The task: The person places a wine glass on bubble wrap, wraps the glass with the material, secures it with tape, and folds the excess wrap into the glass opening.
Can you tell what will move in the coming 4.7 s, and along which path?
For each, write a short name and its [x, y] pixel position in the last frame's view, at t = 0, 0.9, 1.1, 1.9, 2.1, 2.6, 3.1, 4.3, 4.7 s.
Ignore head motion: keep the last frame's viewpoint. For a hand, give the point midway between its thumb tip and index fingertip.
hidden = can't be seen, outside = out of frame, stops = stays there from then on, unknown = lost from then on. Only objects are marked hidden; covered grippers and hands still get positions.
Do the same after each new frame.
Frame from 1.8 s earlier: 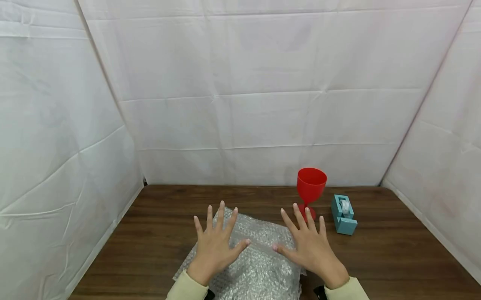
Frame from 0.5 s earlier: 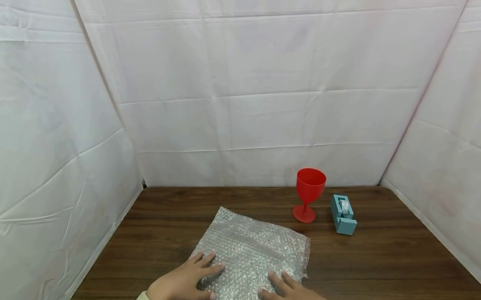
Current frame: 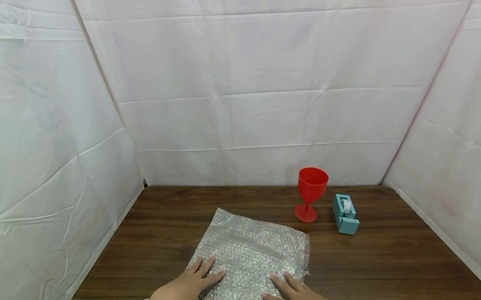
left hand: [224, 283] [228, 284] [227, 286] [229, 272] [246, 242] [283, 199] [303, 194] [314, 191] [312, 189]
right hand: outside [270, 299] outside [273, 280] [287, 254] [337, 213] [345, 203] [341, 199] [341, 196]

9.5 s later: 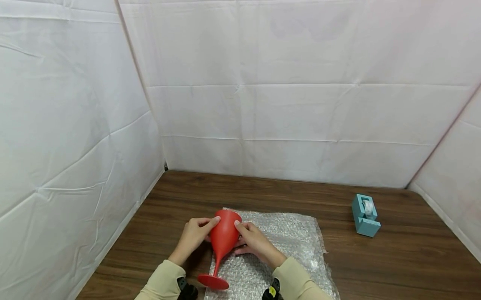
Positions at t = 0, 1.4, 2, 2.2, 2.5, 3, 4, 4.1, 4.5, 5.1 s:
red plastic wine glass: [225, 235] [226, 234] [228, 234] [228, 234] [229, 235] [232, 236] [238, 237] [238, 237] [241, 237] [244, 237]
right hand: [238, 223] [239, 223] [242, 223] [245, 221] [247, 221] [249, 223] [251, 223] [251, 223] [255, 224] [260, 225]

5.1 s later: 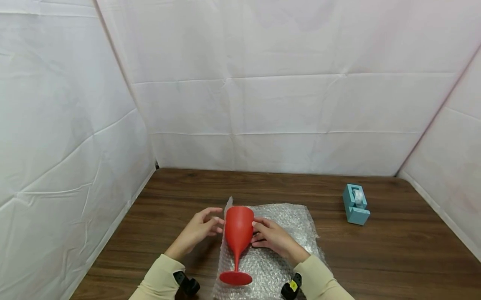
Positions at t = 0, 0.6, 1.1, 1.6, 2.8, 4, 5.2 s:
red plastic wine glass: [239, 232] [241, 232] [242, 231] [244, 231] [251, 231] [255, 231] [259, 231]
left hand: [223, 213] [229, 217] [229, 217] [231, 218] [241, 216] [248, 215] [256, 214]
right hand: [254, 218] [255, 219] [255, 218] [256, 220] [265, 222] [269, 224] [272, 224]

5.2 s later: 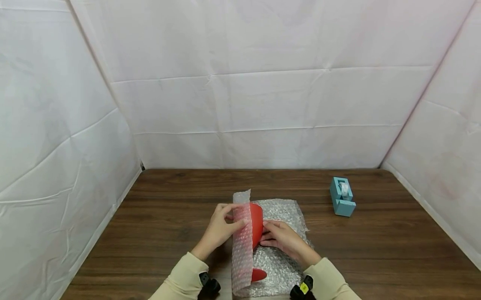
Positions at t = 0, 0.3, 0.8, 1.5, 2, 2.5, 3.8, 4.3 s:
red plastic wine glass: [250, 228] [252, 228] [253, 228] [255, 228] [258, 229] [259, 229] [261, 229] [263, 229]
left hand: [246, 212] [248, 211] [252, 211] [257, 211] stops
right hand: [262, 221] [265, 218] [266, 220] [269, 219] [270, 218] [272, 218] stops

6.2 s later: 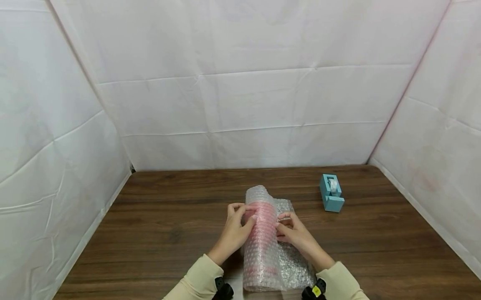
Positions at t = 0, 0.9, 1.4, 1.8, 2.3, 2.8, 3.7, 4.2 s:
clear bubble wrap sheet: [268, 243] [270, 243] [271, 243] [271, 243] [273, 242] [274, 242] [277, 241] [279, 241]
red plastic wine glass: [262, 227] [266, 226] [267, 227] [268, 227] [269, 226] [271, 226] [274, 226] [276, 225]
left hand: [258, 211] [265, 211] [264, 208] [264, 207] [264, 208] [265, 210] [270, 213] [272, 214]
right hand: [278, 219] [281, 220] [282, 219] [282, 218] [283, 218] [283, 217] [284, 217] [288, 215]

